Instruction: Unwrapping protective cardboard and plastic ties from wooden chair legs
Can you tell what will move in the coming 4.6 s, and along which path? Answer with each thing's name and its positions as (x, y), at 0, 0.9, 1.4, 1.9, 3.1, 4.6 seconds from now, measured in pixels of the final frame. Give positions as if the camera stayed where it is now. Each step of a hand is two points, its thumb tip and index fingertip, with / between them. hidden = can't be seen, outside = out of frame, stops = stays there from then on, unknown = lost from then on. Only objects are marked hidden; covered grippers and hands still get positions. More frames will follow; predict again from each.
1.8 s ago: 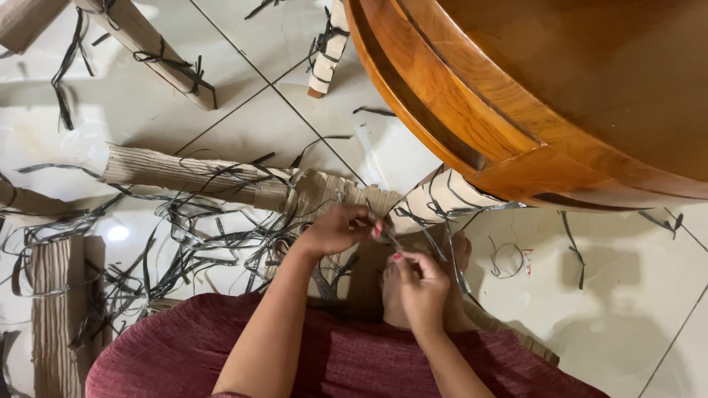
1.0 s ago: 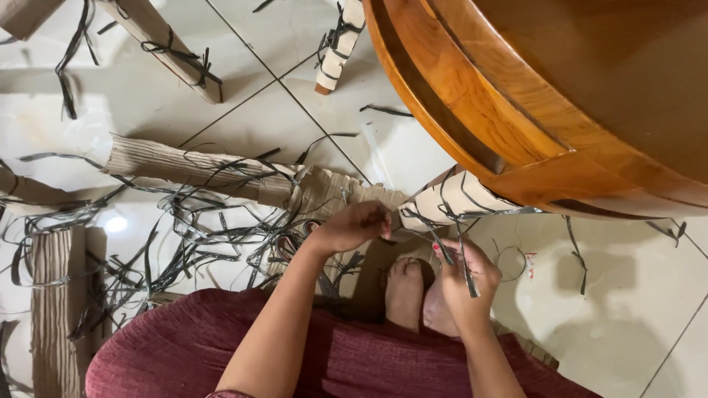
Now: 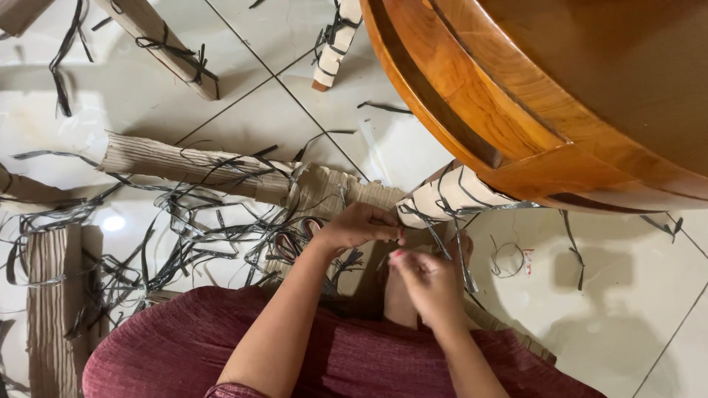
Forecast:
left hand: (398, 237)/(401, 235) (398, 243)/(403, 229) (402, 247)/(402, 230) (397, 234)/(396, 230) (398, 235)/(394, 228) (359, 213)/(364, 202)
right hand: (397, 256)/(390, 259) (401, 237)/(403, 242) (400, 247)/(402, 245) (405, 239)/(407, 232) (406, 240)/(413, 243) (392, 259)/(390, 258)

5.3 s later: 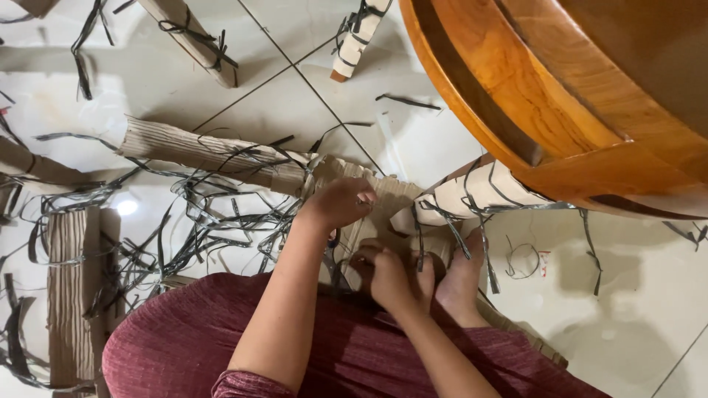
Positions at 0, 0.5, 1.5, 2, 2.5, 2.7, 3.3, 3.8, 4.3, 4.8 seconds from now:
short black plastic tie: hidden hidden hidden hidden hidden (289, 230) (381, 215) (387, 214) (378, 252) (474, 230)
long black plastic strap: hidden hidden (282, 242) (241, 140) stops
left hand: (368, 208)/(374, 199) (322, 214)/(311, 219) (393, 347)/(386, 332) (415, 317)/(407, 315) (426, 347)/(411, 347) (415, 311)/(406, 307) (381, 233)/(364, 240) (376, 232)/(383, 234) (338, 204)/(308, 213) (383, 205)/(378, 165)
right hand: (365, 262)/(351, 252) (356, 238)/(357, 231) (354, 230)/(355, 226) (320, 214)/(319, 196) (307, 241)/(289, 251) (295, 227)/(296, 223) (381, 243)/(384, 234) (380, 243)/(385, 231) (403, 272)/(396, 278) (487, 224)/(489, 220)

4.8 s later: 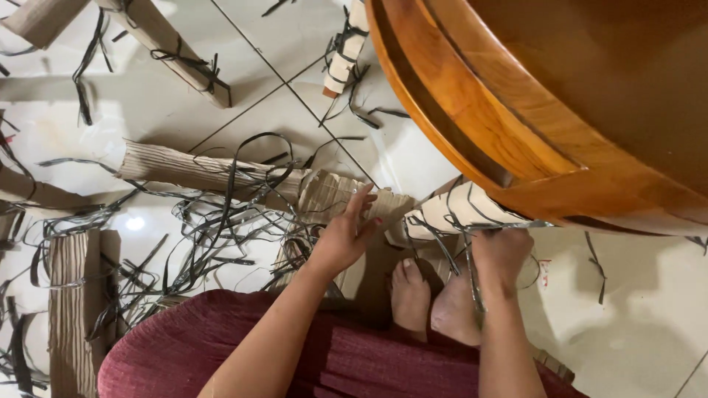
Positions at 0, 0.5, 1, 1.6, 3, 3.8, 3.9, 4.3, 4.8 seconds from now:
short black plastic tie: (470, 245) (399, 237) (379, 231) (406, 253) (401, 250) (393, 252) (397, 249) (402, 244) (399, 249)
left hand: (374, 224)/(368, 185) (388, 225)/(395, 185) (336, 274)/(341, 255) (404, 268)/(402, 266) (397, 249)/(399, 246) (386, 249)/(386, 257) (380, 237)/(379, 249) (383, 226)/(395, 240) (390, 259)/(402, 242)
right hand: (482, 239)/(485, 234) (463, 241)/(466, 242) (428, 249)/(433, 243) (406, 271)/(411, 276) (402, 260)/(395, 255) (392, 261)/(392, 254) (403, 262)/(400, 260) (415, 262)/(415, 253) (398, 263)/(400, 256)

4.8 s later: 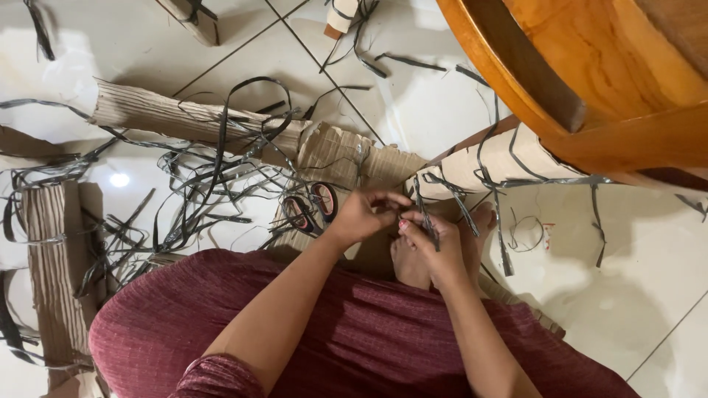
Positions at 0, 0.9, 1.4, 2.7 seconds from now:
left hand: (397, 219)/(410, 202) (403, 204)/(396, 188) (401, 212)/(396, 173) (397, 208)/(380, 167)
right hand: (403, 224)/(405, 217) (413, 214)/(405, 210) stops

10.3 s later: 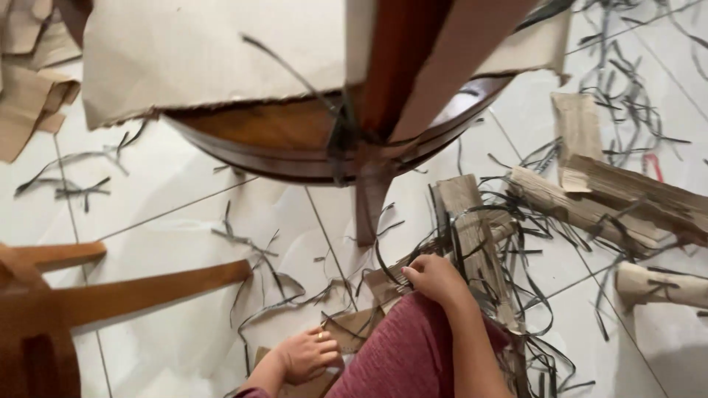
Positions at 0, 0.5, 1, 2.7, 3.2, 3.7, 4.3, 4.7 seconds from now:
left hand: (329, 367)/(331, 361) (337, 353)/(344, 341) outside unknown
right hand: (404, 270)/(409, 277) (325, 325)/(329, 323) (354, 333)/(356, 326) outside outside/(337, 397) outside outside outside

